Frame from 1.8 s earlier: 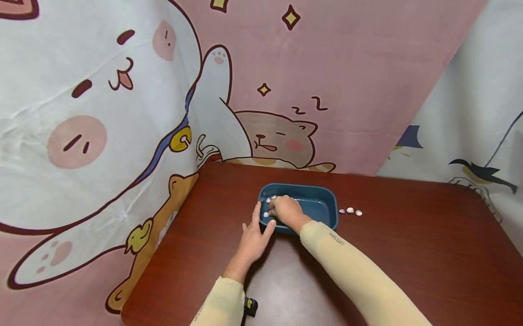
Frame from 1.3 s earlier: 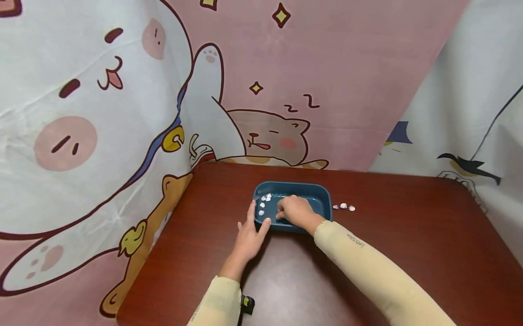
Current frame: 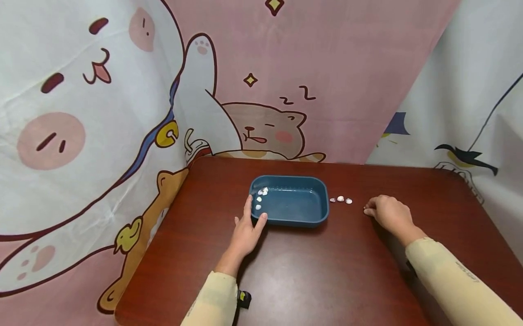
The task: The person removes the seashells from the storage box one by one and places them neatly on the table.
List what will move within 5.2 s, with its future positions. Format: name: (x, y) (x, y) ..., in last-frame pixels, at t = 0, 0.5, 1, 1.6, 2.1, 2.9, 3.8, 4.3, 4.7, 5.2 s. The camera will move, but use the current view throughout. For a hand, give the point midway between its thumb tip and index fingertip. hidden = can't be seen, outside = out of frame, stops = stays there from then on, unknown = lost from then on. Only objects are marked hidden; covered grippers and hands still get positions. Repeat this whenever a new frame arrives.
small white seashell: (364, 210) (365, 208) (360, 206) (357, 205) stops
right hand: (372, 211) (374, 212) (368, 209) (367, 209) (365, 208) (364, 206) (331, 204) (328, 193) (328, 175) (301, 190)

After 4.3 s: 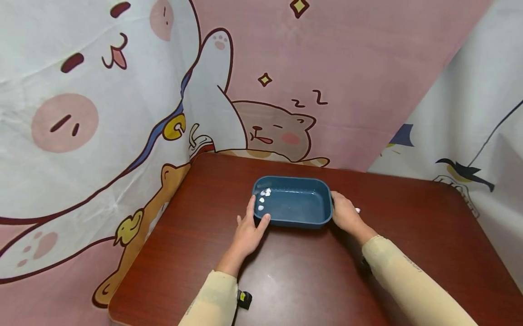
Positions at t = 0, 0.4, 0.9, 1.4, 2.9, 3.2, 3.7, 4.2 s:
white and lilac seashell: (267, 194) (268, 190) (270, 193) hidden (301, 191) (362, 185) (374, 208) (366, 210)
round white seashell: (262, 200) (264, 197) (286, 208) stops
small white seashell: (263, 193) (265, 190) (285, 203) stops
right hand: (332, 197) (335, 180) (307, 193) (265, 206) (306, 191) (365, 185) (383, 206) (376, 210)

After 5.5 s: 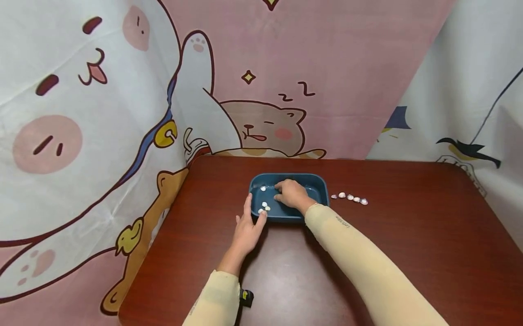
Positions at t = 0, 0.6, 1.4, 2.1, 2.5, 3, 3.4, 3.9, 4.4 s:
small white seashell: (263, 188) (264, 188) (303, 186) (387, 206) (375, 203) stops
right hand: (280, 192) (270, 192) (309, 188) (394, 210) (383, 208) (378, 207) (379, 196) (310, 191) (291, 204)

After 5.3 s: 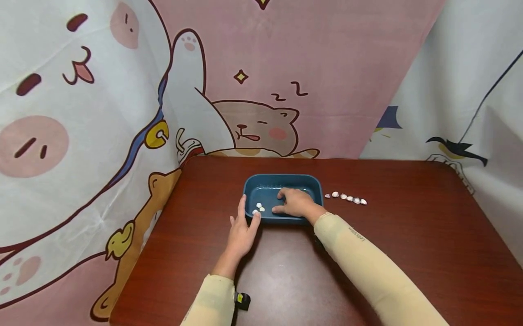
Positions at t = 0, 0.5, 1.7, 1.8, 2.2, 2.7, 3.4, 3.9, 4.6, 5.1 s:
right hand: (281, 205) (281, 203) (278, 200) (275, 199) (270, 200) (267, 199) (267, 201) (265, 208) (259, 215) (264, 209)

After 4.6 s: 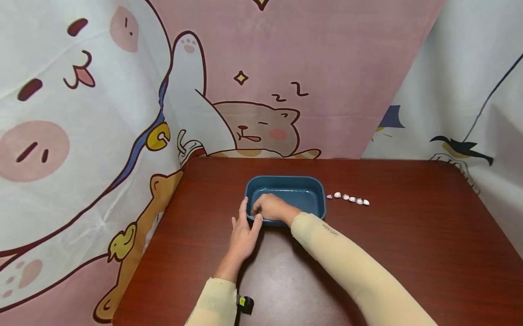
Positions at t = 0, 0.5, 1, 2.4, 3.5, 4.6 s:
round white seashell: hidden (259, 209) (322, 202) (354, 216) stops
right hand: (260, 216) (265, 210) (329, 206) (361, 219) (359, 221) (361, 224)

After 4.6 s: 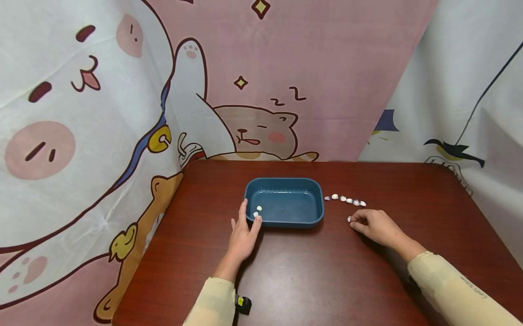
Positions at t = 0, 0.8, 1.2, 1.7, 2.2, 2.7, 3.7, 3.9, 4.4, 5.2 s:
small white seashell: (259, 208) (259, 208) (257, 207) (257, 207) (258, 207) (259, 206) (259, 206) (257, 206) (254, 206) (369, 200)
right hand: (358, 225) (345, 208) (325, 191) (317, 177) (306, 171) (295, 181) (273, 201) (258, 204) (259, 213) (377, 204)

